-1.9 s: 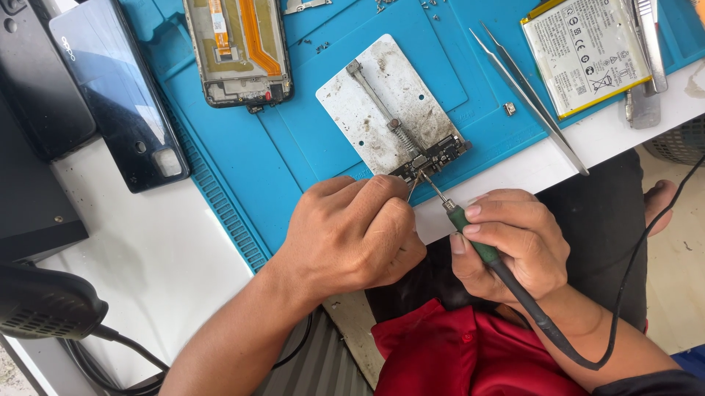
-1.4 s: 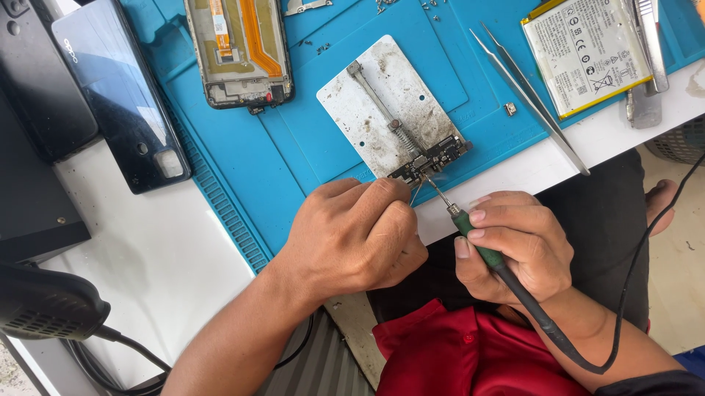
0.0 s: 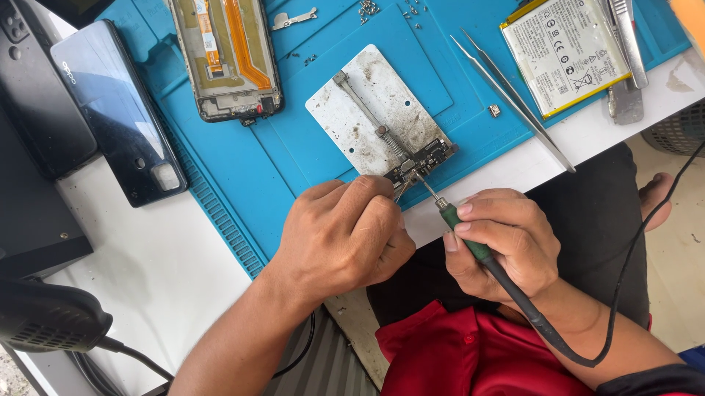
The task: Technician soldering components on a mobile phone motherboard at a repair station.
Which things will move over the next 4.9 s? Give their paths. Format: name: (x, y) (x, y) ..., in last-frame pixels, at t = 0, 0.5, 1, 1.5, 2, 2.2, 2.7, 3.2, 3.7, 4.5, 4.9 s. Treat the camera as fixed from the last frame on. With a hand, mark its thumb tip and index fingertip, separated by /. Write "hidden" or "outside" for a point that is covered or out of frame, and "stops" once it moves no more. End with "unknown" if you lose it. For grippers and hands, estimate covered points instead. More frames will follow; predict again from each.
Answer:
green-grip soldering iron: (479, 249) (482, 248) (478, 250) (475, 249) (482, 248) (482, 247) (474, 248) (479, 248) (482, 250) (505, 257) (524, 250)
teal spool of desoldering wick: (401, 190) (400, 188) (397, 189) (396, 193) (400, 188) (399, 188) (398, 191) (400, 189) (404, 192) (398, 192) (335, 194)
left hand: (376, 208)/(375, 227) (375, 203)/(378, 215) (369, 207)/(371, 219) (366, 206)/(369, 227) (373, 202)/(376, 214) (374, 201)/(374, 214) (370, 206)/(372, 224) (372, 204)/(375, 219) (380, 206)/(380, 224) (374, 200)/(374, 217) (352, 176)/(349, 177)
right hand: (453, 238)/(462, 226) (456, 236)/(468, 226) (450, 237)/(462, 229) (449, 240)/(458, 231) (456, 236)/(468, 227) (457, 236)/(469, 226) (450, 241)/(458, 229) (455, 237)/(464, 227) (456, 236)/(467, 229) (477, 247)/(491, 239) (499, 238)/(509, 230)

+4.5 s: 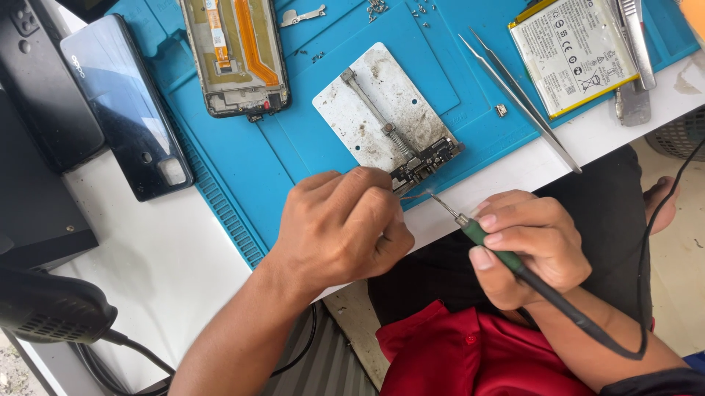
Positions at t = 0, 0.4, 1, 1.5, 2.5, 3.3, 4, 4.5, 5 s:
green-grip soldering iron: (508, 257) (527, 251) (510, 252) (510, 252) (510, 254) (513, 254) (627, 249) outside outside
teal spool of desoldering wick: (402, 191) (338, 190) (314, 171) (318, 175) (162, 92) (178, 84) (188, 83) stops
small metal charging port: (501, 111) (501, 111) (501, 111) (501, 111) (501, 111) (501, 111) (501, 111) (501, 111) (466, 137)
left hand: (378, 198)/(378, 216) (356, 175)/(354, 176) (348, 157)/(325, 152) (349, 162)/(332, 161) (168, 65)/(123, 55) (144, 59)/(136, 65) (148, 58)/(130, 50) (503, 123)/(478, 120) (504, 113)/(476, 125)
right hand: (480, 247)/(493, 240) (501, 239)/(512, 231) (486, 244)/(497, 237) (485, 243)/(496, 235) (484, 244)/(494, 235) (486, 245)/(495, 235) (602, 234)/(614, 223) outside outside

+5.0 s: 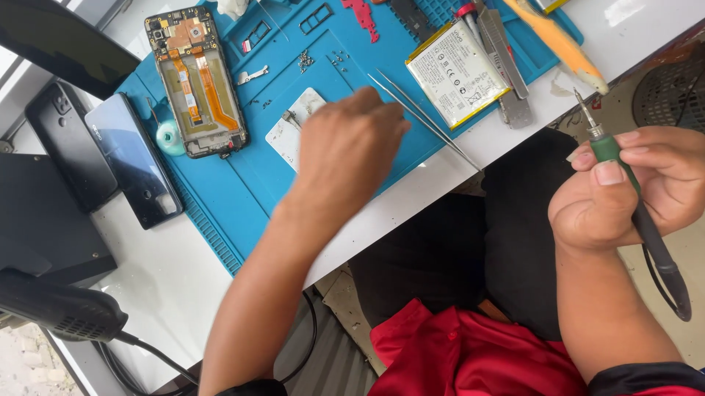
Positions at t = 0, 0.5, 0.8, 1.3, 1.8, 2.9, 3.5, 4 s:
green-grip soldering iron: (625, 178) (598, 175) (577, 174) (560, 178) (554, 181) (549, 180) stops
small metal charging port: (374, 149) (330, 178) hidden hidden hidden hidden hidden hidden
left hand: (406, 126)/(383, 138) (334, 182)/(331, 172) (344, 183)/(341, 176) (346, 182)/(345, 173) (348, 182)/(347, 173) (348, 180)/(337, 184) stops
right hand: (609, 162)/(627, 160) (586, 170)/(594, 169) (564, 174)/(578, 165) (544, 173)/(560, 167) (538, 170)/(551, 168) (533, 170)/(548, 166) stops

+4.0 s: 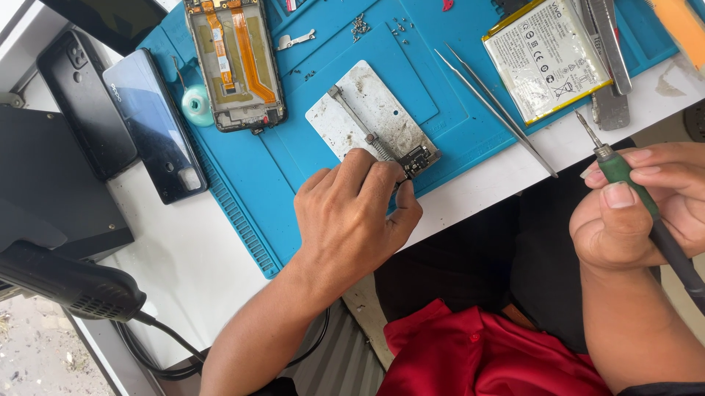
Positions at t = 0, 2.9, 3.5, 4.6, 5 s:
green-grip soldering iron: (640, 197) hidden hidden (641, 163) (641, 165)
left hand: (402, 177)/(393, 183) (381, 191)/(355, 179) (378, 189)/(355, 182) (378, 181)/(352, 177) (386, 182)/(357, 177)

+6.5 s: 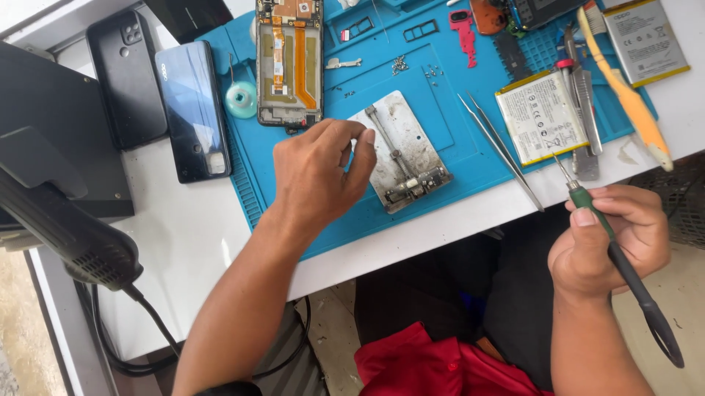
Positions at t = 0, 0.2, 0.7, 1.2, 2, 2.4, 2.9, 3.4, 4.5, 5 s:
green-grip soldering iron: (604, 229) (626, 231) (639, 235) (626, 229) (620, 225) (620, 226) (596, 194) (480, 189) (514, 200) (540, 225)
thin solder wire: hidden hidden hidden hidden hidden hidden hidden (426, 170) (430, 178) (453, 196)
left hand: (369, 130)/(365, 136) (370, 99)/(374, 108) (383, 9)/outside (371, 23)/(366, 30) (375, 24)/(362, 38) (389, 61)/(373, 87) (401, 127)/(411, 138) (407, 155)/(416, 163) (346, 158)/(347, 155) (359, 160)/(362, 156)
right hand: (585, 211)/(601, 205) (602, 212)/(615, 205) (615, 219)/(630, 212) (606, 214)/(619, 208) (600, 212)/(612, 205) (598, 212)/(612, 206) (547, 178)/(562, 172) (435, 183)/(437, 169) (471, 183)/(469, 189) (500, 210)/(498, 216)

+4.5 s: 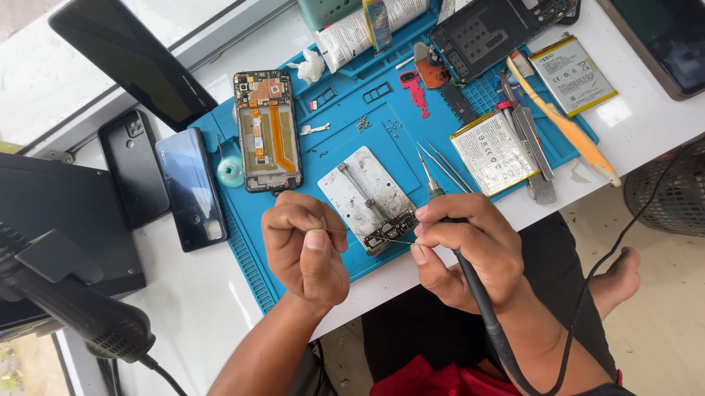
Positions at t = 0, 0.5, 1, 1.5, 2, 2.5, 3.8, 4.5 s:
green-grip soldering iron: (458, 251) (489, 267) (485, 275) (482, 273) (507, 259) (517, 268) (522, 264) (497, 262)
small metal charging port: (387, 228) (387, 228) (387, 228) (387, 228) (387, 228) (387, 228) (400, 221) hidden
thin solder wire: (386, 239) (411, 250) (409, 256) (408, 256) (432, 234) (434, 238) (444, 221) (425, 234)
left hand: (313, 231)/(313, 228) (326, 229)/(329, 224) (351, 246)/(372, 238) (347, 242)/(374, 247) (372, 221)/(381, 224) (371, 220)/(371, 226) (370, 208)/(365, 205) (394, 236)/(393, 210)
right hand: (419, 240)/(421, 244) (451, 258)/(452, 263) (444, 262)/(444, 263) (443, 256)/(441, 254) (471, 243)/(470, 232) (475, 248)/(477, 238) (480, 244)/(489, 235) (456, 245)/(458, 233)

